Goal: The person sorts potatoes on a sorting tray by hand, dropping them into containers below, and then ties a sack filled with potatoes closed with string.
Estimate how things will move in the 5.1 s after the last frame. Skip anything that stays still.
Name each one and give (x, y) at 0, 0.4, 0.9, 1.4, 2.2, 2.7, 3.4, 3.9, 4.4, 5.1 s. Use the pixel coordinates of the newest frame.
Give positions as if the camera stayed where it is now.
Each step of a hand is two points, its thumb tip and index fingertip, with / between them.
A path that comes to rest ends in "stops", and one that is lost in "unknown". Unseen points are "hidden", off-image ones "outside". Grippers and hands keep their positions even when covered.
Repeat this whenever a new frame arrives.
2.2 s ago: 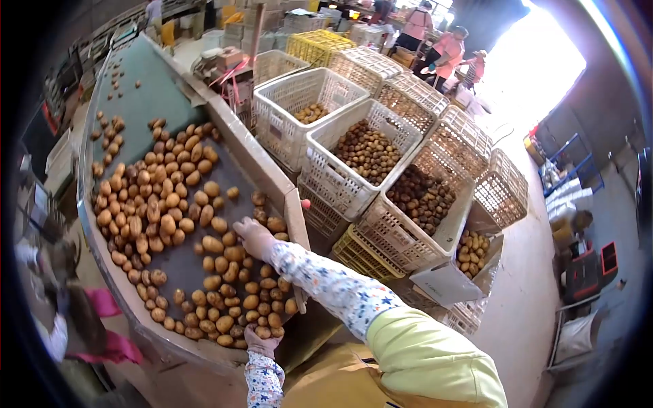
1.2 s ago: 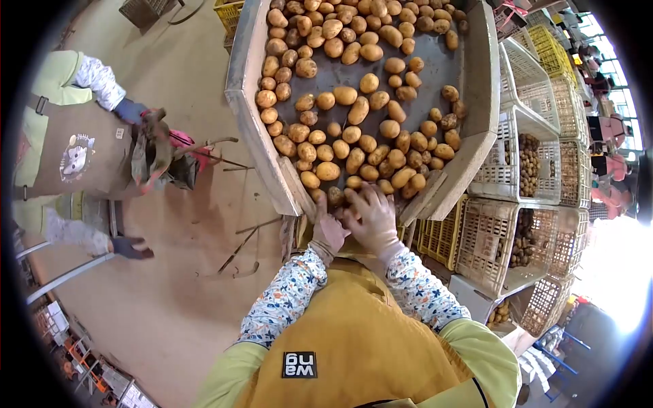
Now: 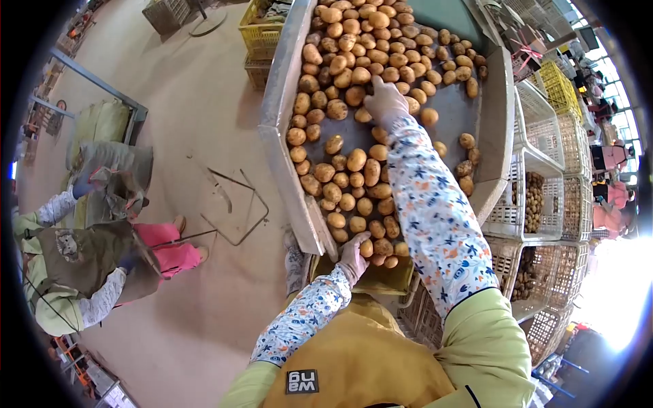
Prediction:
rough blemished potato: hidden hidden hidden hidden (415, 137) (415, 137) (407, 113) (425, 146) (527, 272) hidden
left hand: (364, 232)/(370, 230) (350, 227)/(362, 224) (355, 241)/(368, 238) (350, 235)/(370, 234) (369, 230)/(370, 229) (361, 233)/(370, 230) (365, 219)/(374, 222) (373, 219)/(381, 225) (373, 225)/(377, 229) (356, 247)/(357, 238)
right hand: (369, 96)/(375, 85) (459, 217)/(470, 204) (384, 194)/(402, 170) (388, 218)/(405, 195) (329, 88)/(358, 62) (383, 212)/(394, 185) (389, 127)/(392, 105) (412, 163)/(422, 152) (526, 261)/(535, 255) (398, 207)/(403, 187)

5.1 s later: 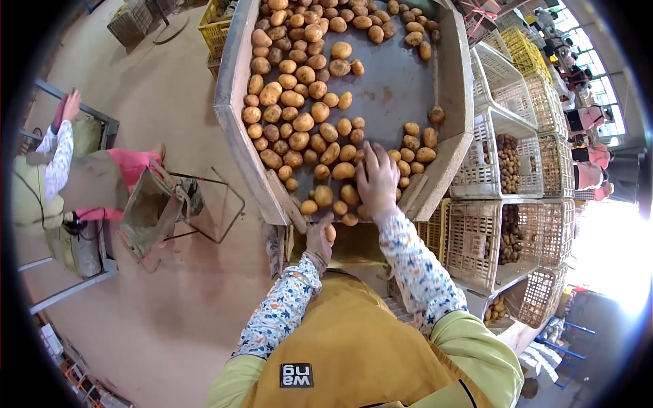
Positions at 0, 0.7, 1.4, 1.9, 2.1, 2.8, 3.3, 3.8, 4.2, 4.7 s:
left hand: (325, 218)/(327, 211) (330, 207)/(337, 204) (313, 193)/(327, 195) (315, 191)/(334, 189) (314, 190)/(333, 189) (315, 189)/(336, 195) (316, 189)/(336, 197) (319, 194)/(332, 193) (319, 194)/(331, 197) (304, 196)/(322, 202)
right hand: (358, 169)/(361, 148) (393, 189)/(405, 165) (274, 131)/(274, 101) (347, 168)/(358, 138) (340, 208)/(352, 178) (337, 206)/(352, 175) (337, 207)/(353, 175) (326, 199)/(325, 171) (337, 198)/(345, 166) (365, 186)/(378, 158)

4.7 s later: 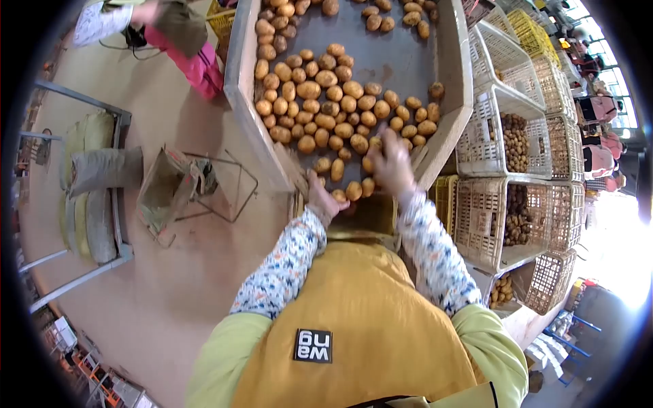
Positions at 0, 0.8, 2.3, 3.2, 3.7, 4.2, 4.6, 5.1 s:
dark brown potato: hidden hidden hidden (377, 86) (352, 88) hidden hidden hidden
left hand: (309, 167)/(328, 175) (342, 191)/(340, 179) (326, 155)/(340, 161) (322, 159)/(337, 160) (340, 162)/(346, 163) (345, 169)/(350, 169) (313, 149)/(345, 157) (324, 148)/(341, 164)
right hand: (365, 155)/(378, 129) (356, 184)/(360, 160) (305, 114)/(301, 86) (355, 153)/(364, 128) (347, 101)/(351, 88) (471, 174)/(484, 165) (334, 168)/(331, 135) (396, 105)/(418, 92)

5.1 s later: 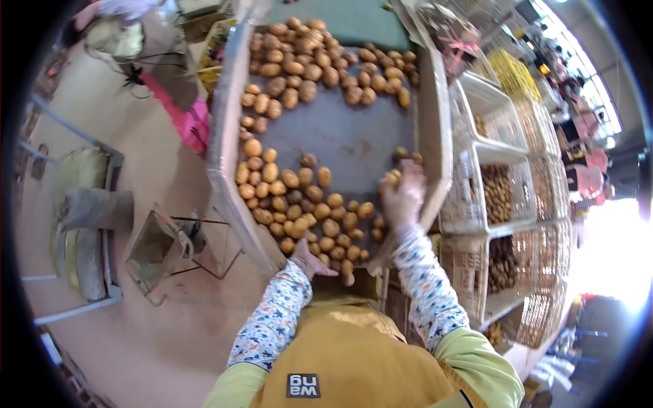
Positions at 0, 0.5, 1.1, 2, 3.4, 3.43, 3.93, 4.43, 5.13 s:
left hand: (306, 227)/(323, 239) (305, 229)/(317, 244) (305, 227)/(327, 235) (309, 230)/(326, 240) (298, 247)/(312, 247) (300, 247)/(313, 248) (291, 234)/(316, 239) (312, 234)/(307, 232) unknown
right hand: (374, 185)/(397, 168) (280, 107)/(303, 82) (326, 219)/(334, 189) (324, 256)/(325, 226) (323, 261)/(321, 236) (327, 255)/(329, 228) (309, 228)/(311, 200) (328, 231)/(338, 200) (332, 230)/(348, 198)

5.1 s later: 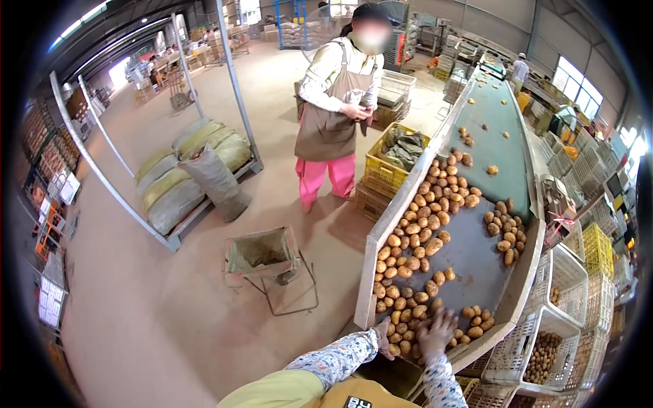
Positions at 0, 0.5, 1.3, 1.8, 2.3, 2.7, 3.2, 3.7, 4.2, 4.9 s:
right hand: (417, 326)/(441, 309) (411, 343)/(430, 321) (396, 344)/(416, 324) (426, 322)/(444, 311) (399, 299)/(411, 278) (402, 353)/(416, 334) (412, 350)/(427, 338) (414, 317)/(414, 307) (456, 335)/(457, 328) (438, 328)/(462, 310)

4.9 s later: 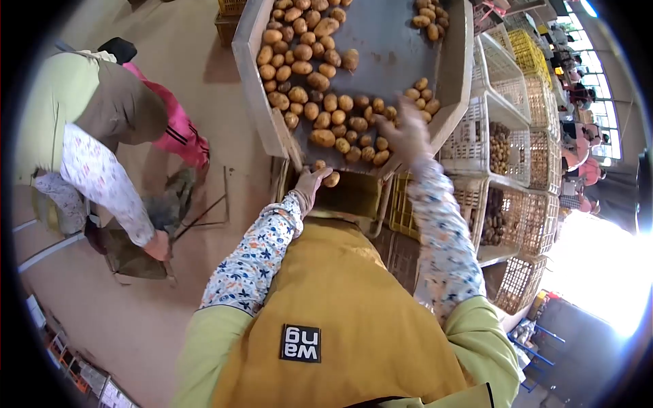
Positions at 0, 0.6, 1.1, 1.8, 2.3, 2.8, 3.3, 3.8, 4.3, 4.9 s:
green sack on wire stand: (143, 240) (143, 240) (135, 239) (137, 260) (139, 217) (147, 220) (154, 222) (162, 225) stops
left hand: (328, 168)/(325, 164) (215, 248)/(221, 250) (191, 253)/(172, 250) (178, 297)/(178, 298) (159, 222)/(160, 224) outside outside outside outside outside
right hand: (377, 121)/(399, 92) (309, 142)/(317, 114) (315, 139)/(324, 115) (318, 136)/(327, 108) (324, 140)/(341, 115) (327, 131)/(349, 113) (321, 79)/(348, 85) (327, 38)/(349, 32) unknown

